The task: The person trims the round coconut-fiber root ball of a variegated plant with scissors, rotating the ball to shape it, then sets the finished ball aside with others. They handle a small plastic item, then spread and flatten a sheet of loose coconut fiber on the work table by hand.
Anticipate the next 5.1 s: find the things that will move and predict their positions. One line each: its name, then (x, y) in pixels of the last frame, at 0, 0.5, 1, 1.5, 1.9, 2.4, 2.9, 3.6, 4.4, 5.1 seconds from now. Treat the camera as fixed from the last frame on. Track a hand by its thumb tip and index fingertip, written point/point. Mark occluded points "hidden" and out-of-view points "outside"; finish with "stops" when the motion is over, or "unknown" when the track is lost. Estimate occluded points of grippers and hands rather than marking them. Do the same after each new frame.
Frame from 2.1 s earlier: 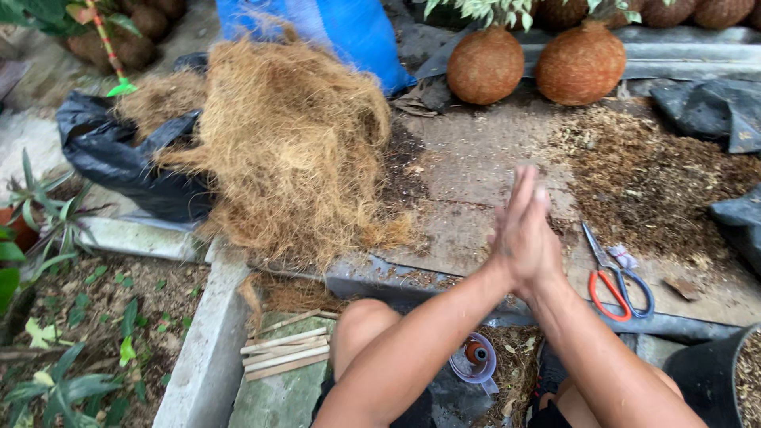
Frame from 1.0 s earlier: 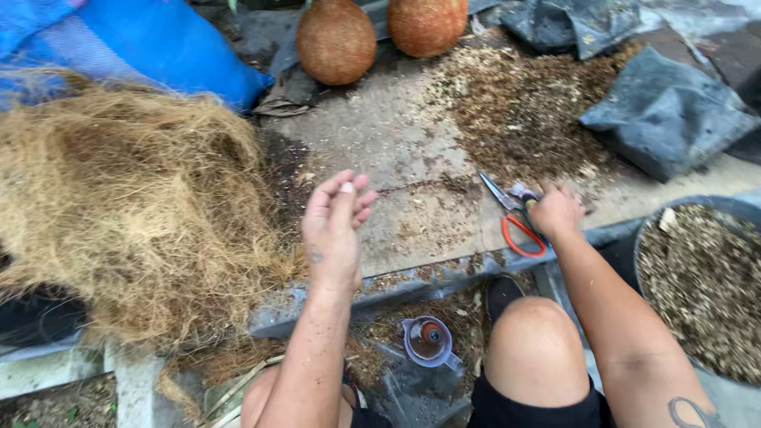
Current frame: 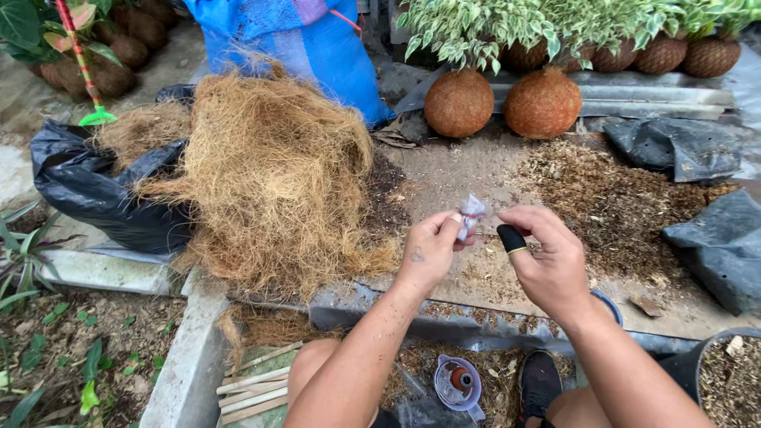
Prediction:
small crumpled plastic packet: (470, 215) (480, 241) (478, 231) (479, 228) (474, 234) (464, 226) (470, 232) (489, 227) (383, 272) (473, 271)
left hand: (459, 219)/(472, 221) (484, 241)/(485, 236) (474, 230)/(475, 228) (476, 232)/(476, 228) (472, 235)/(474, 231) (461, 227)/(465, 226) (467, 233)/(470, 231) (500, 226)/(494, 219) (374, 265)/(378, 262) (461, 257)/(457, 252)
right hand: (500, 235)/(498, 217) (501, 242)/(498, 233) (530, 236)/(515, 221) (495, 247)/(493, 230) (487, 246)/(488, 239) (485, 243)/(483, 235) (482, 248)/(484, 237) (508, 237)/(507, 232) (507, 261)/(497, 248) (476, 271)/(468, 254)

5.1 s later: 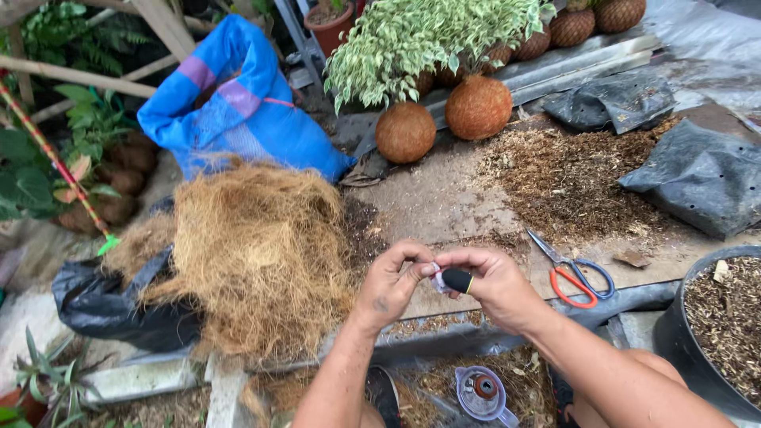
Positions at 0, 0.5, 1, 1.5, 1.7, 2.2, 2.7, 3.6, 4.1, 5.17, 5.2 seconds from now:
small crumpled plastic packet: (438, 278) (436, 274) (444, 267) (447, 278) (437, 261) (446, 239) (450, 248) (441, 243) (459, 249) (461, 238) (456, 235)
left hand: (432, 268)/(428, 265) (434, 264)/(429, 260) (432, 259)/(430, 257) (440, 272)/(435, 269) (431, 256)/(429, 255) (438, 257)/(442, 248) (437, 259)/(444, 243) (445, 252)/(441, 245) (456, 269)/(442, 246) (471, 249)/(460, 222) (468, 246)/(458, 220)
right hand: (451, 277)/(440, 263) (448, 279)/(446, 272) (470, 258)/(464, 256) (470, 272)/(466, 275) (468, 278)/(465, 278) (503, 227)/(500, 232) (487, 247)/(482, 241) (492, 252)/(478, 239) (467, 260)/(467, 265) (508, 272)/(486, 245) (507, 267)/(487, 243)

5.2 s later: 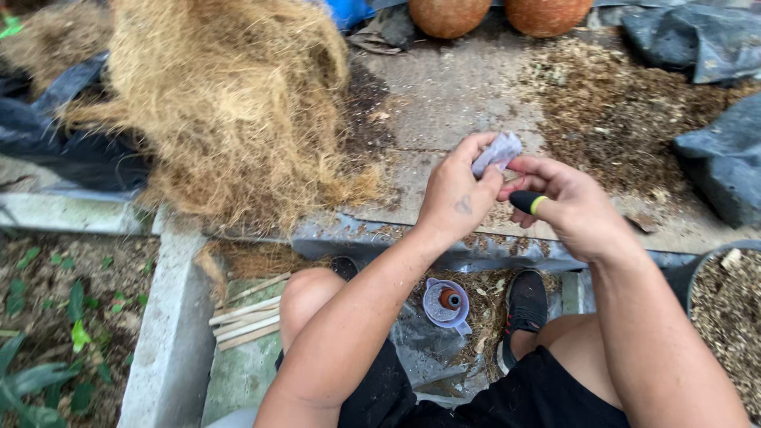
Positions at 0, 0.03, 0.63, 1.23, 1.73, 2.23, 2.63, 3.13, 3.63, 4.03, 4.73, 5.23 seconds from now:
small crumpled plastic packet: (497, 153) (492, 148) (234, 176) (150, 333) stops
scissors with orange and blue handles: (584, 222) (584, 222) (584, 222) (584, 222) (584, 222) (547, 214) (579, 223) (612, 254) (601, 247) (597, 230) (604, 212) (604, 212)
left hand: (495, 168)/(492, 134) (493, 164)/(491, 131) (257, 177)/(242, 154) (158, 321)/(150, 318) (109, 302)/(97, 300) (187, 154)/(182, 138) (152, 224)/(159, 221) (223, 341)/(223, 336) (305, 146)/(301, 129) (361, 141)/(359, 110) (418, 168)/(405, 143) (418, 181)/(405, 148)
right hand: (523, 204)/(508, 168) (524, 198)/(511, 166) (564, 169)/(557, 158) (572, 179)/(565, 173) (634, 200)/(636, 174) (537, 239)/(552, 216) (581, 247)/(592, 219) (624, 267)/(624, 263) (599, 288)/(613, 257) (594, 259)/(602, 235) (622, 208)/(611, 186) (547, 232)/(552, 214)

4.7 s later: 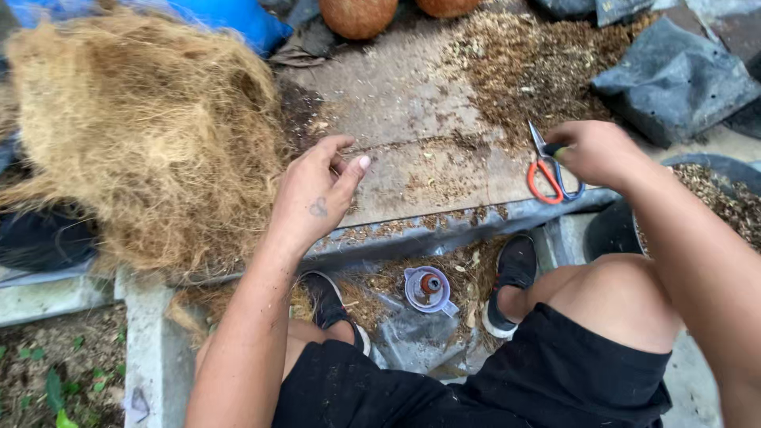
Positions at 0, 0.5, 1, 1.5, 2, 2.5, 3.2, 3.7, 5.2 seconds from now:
left hand: (360, 165)/(344, 144) (362, 178)/(343, 148) (361, 183)/(341, 152) (372, 190)/(353, 156) (381, 196)/(360, 161) (385, 201)/(366, 166) (384, 200)/(368, 163) (393, 185)/(372, 151) (458, 152)/(453, 136)
right hand: (567, 155)/(553, 137) (511, 196)/(512, 178) (512, 188)/(514, 184) (466, 261)/(463, 261) (464, 290)/(460, 290) (471, 276)/(464, 271) (472, 265)/(470, 265) (469, 226)/(457, 218) (457, 152)/(456, 113)

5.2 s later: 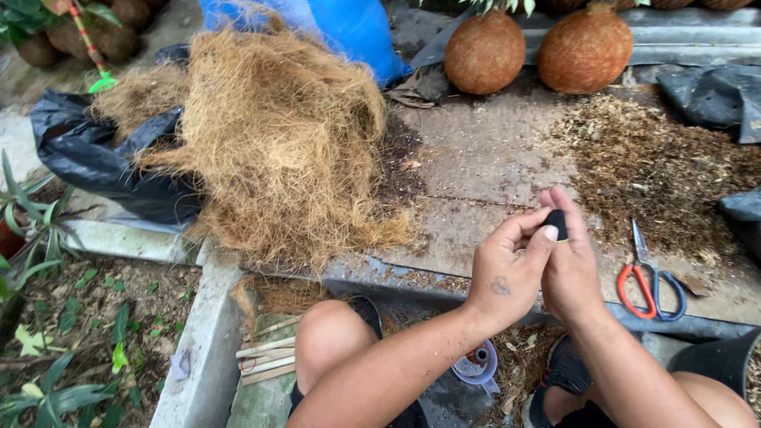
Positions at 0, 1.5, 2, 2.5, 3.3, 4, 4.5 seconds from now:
sheet of coconut fiber: hidden (244, 112) (237, 100) (237, 104) outside (364, 200) (404, 169)
left hand: (551, 235)/(549, 216) (419, 143)/(403, 128) (241, 112)/(179, 97) (249, 106)/(216, 112) outside (403, 264)/(394, 220) (364, 216)/(372, 219)
right hand: (545, 230)/(555, 192) (662, 248)/(633, 220) (585, 318)/(566, 272) (518, 311)/(518, 265) (483, 275)/(474, 246) (425, 195)/(405, 202) (467, 165)/(455, 146)

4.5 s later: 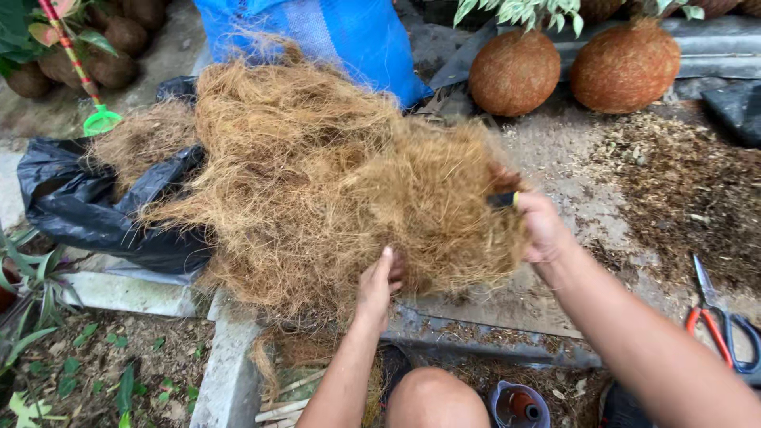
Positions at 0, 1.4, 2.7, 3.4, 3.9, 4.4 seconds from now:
sheet of coconut fiber: (438, 208) (517, 264) (524, 263) (527, 261) (533, 262) (530, 249)
left hand: (386, 250)/(392, 249) (465, 252)/(465, 239) (460, 256)/(467, 231) (464, 255)/(466, 239) (484, 242)/(468, 247) (479, 250)/(473, 250)
right hand: (500, 195)/(485, 173) (590, 277)/(587, 260) (556, 247)/(560, 247) (565, 241)/(561, 244) (548, 269)/(549, 258) (564, 250)/(564, 238)

